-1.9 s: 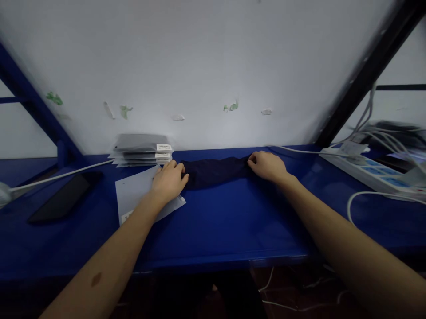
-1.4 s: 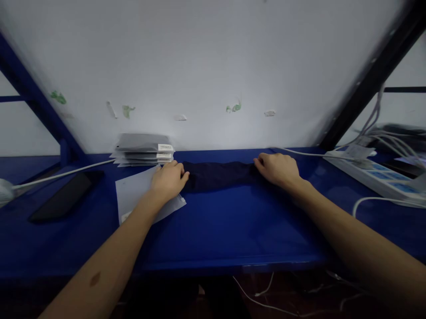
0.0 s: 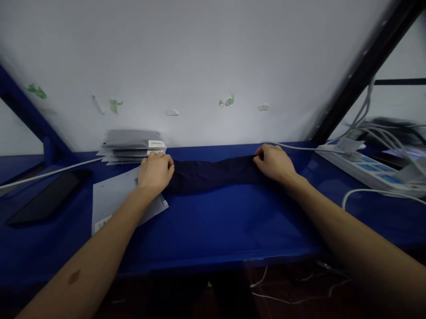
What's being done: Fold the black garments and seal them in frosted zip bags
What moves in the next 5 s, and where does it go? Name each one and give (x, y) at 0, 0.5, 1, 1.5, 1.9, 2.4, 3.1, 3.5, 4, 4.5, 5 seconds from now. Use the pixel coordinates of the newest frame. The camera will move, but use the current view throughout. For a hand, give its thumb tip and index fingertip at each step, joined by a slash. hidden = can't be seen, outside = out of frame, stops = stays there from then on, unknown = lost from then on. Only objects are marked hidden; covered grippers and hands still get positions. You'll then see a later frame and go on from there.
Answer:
black garment: (213, 175) (215, 172) (227, 193) (225, 201) (225, 203) (225, 204) (231, 201) (221, 198) (221, 199) (222, 198) (223, 193)
left hand: (173, 165)/(173, 168) (173, 161)/(177, 157) (161, 212)/(171, 212) (154, 229)/(170, 228) (157, 229)/(170, 230) (159, 232)/(170, 233) (211, 191)/(210, 184) (204, 184)/(199, 180) (196, 178)/(195, 178) (189, 172)/(194, 175) (192, 169)/(195, 158)
right hand: (258, 157)/(256, 156) (262, 149)/(258, 148) (309, 191)/(298, 190) (301, 224)/(295, 219) (300, 224)/(290, 210) (293, 224)/(284, 211) (256, 174)/(253, 173) (241, 164)/(242, 170) (245, 174)/(246, 173) (252, 172)/(248, 171) (252, 156)/(251, 154)

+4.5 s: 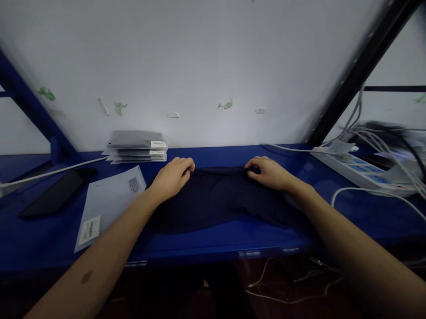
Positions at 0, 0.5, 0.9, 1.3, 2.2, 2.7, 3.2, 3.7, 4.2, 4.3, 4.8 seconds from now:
black garment: (220, 197) (220, 192) (218, 193) (217, 194) (218, 196) (218, 197) (219, 197) (218, 202) (215, 204) (215, 205) (219, 203)
left hand: (188, 172)/(193, 174) (191, 169)/(194, 159) (193, 168)/(194, 158) (193, 175)/(191, 167) (191, 177)/(196, 171) (191, 178)/(197, 172) (190, 178)/(195, 176) (190, 180)/(191, 182) (195, 170)/(192, 162) stops
right hand: (249, 173)/(244, 171) (248, 157)/(247, 155) (245, 159)/(242, 157) (240, 167)/(237, 163) (244, 165)/(241, 169) (243, 170)/(242, 170) (244, 170)/(245, 172) (242, 169)/(248, 174) (239, 168)/(241, 160) (238, 168)/(242, 159) (247, 163)/(243, 158)

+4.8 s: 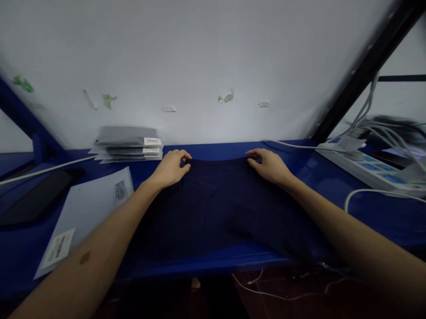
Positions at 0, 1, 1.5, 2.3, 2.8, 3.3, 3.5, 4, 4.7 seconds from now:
left hand: (189, 164)/(191, 161) (186, 167)/(190, 166) (191, 174)/(190, 175) (193, 172)/(193, 169) (200, 179)/(199, 175) (200, 180)/(198, 176) (200, 179)/(198, 172) (158, 240)/(162, 226) (147, 212)/(149, 211)
right hand: (249, 161)/(245, 156) (260, 157)/(259, 158) (250, 166)/(251, 169) (250, 166)/(253, 166) (253, 165)/(254, 167) (252, 166)/(253, 167) (253, 165)/(252, 162) (295, 235)/(287, 224) (309, 208)/(304, 206)

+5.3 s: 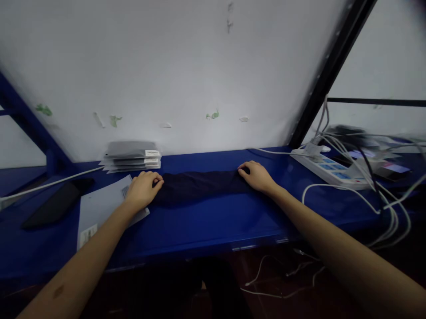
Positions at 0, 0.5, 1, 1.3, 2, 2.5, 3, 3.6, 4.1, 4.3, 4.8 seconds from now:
black garment: (201, 185) (204, 186) (204, 185) (203, 184) (204, 186) (204, 186) (205, 182) (207, 184) (209, 189) (198, 193) (203, 197)
left hand: (162, 182)/(163, 183) (162, 182)/(162, 184) (162, 182)/(162, 185) (162, 183)/(161, 185) (161, 183)/(161, 185) (161, 183)/(161, 185) (222, 203)/(217, 194) (223, 206)/(218, 202) (233, 219)/(231, 224) (232, 218)/(228, 225) (233, 223)/(226, 233)
right hand: (241, 170)/(239, 170) (245, 170)/(246, 169) (246, 170)/(246, 168) (246, 170)/(246, 168) (245, 170)/(246, 168) (245, 170)/(245, 168) (244, 170)/(244, 168) (245, 167)/(244, 164) (224, 147)/(224, 148) (197, 167)/(195, 165) (202, 185)/(194, 177)

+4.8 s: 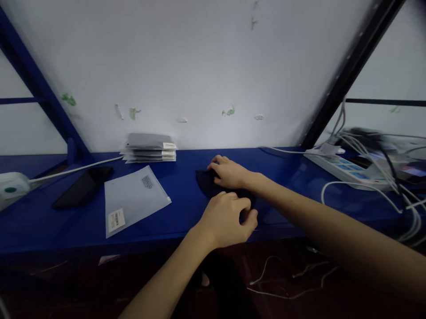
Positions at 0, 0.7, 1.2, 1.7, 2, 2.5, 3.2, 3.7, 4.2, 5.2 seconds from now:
black garment: (220, 188) (236, 180) (236, 176) (231, 177) (229, 177) (233, 185) (250, 194) (229, 190) (225, 194) (222, 184)
frosted zip bag: (134, 199) (134, 199) (134, 199) (134, 199) (134, 199) (167, 185) (201, 166) (201, 166) (202, 167) (217, 159)
left hand: (253, 212)/(246, 221) (240, 200)/(240, 192) (234, 198)/(232, 190) (229, 194)/(225, 187) (184, 180)/(176, 176) (183, 193)/(182, 192) (206, 175)/(206, 176) (208, 180)/(210, 183) (208, 172)/(211, 174) (204, 174)/(205, 174)
right hand: (216, 178)/(208, 170) (233, 168)/(231, 164) (238, 162)/(237, 161) (239, 162)/(238, 161) (239, 163)/(236, 162) (241, 170)/(234, 165) (239, 173)/(232, 170) (226, 167)/(217, 165) (221, 185)/(223, 185) (220, 173)/(217, 170)

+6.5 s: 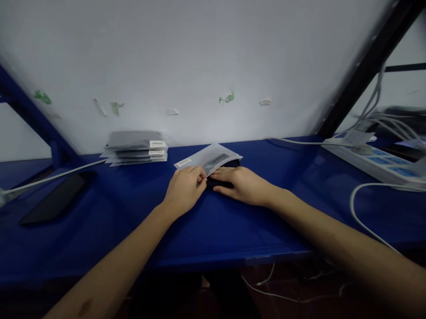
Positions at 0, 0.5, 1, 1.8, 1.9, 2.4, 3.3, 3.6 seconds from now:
black garment: (217, 183) (229, 168) (215, 178) (215, 178) (217, 177) (220, 175) hidden hidden
frosted zip bag: (208, 161) (207, 163) (215, 160) (214, 166) (215, 166) (216, 166) (222, 166) (221, 165)
left hand: (203, 179)/(205, 181) (209, 183)/(212, 184) (192, 171)/(199, 171) (192, 179)/(199, 168) (192, 179)/(199, 168) (196, 187)/(206, 170) (213, 178)/(210, 174) (207, 174)/(212, 171)
right hand: (216, 189)/(206, 181) (215, 180)/(211, 180) (234, 165)/(227, 160) (232, 172)/(226, 164) (233, 171)/(227, 164) (240, 165)/(232, 161) (214, 181)/(211, 179) (215, 178)/(213, 178)

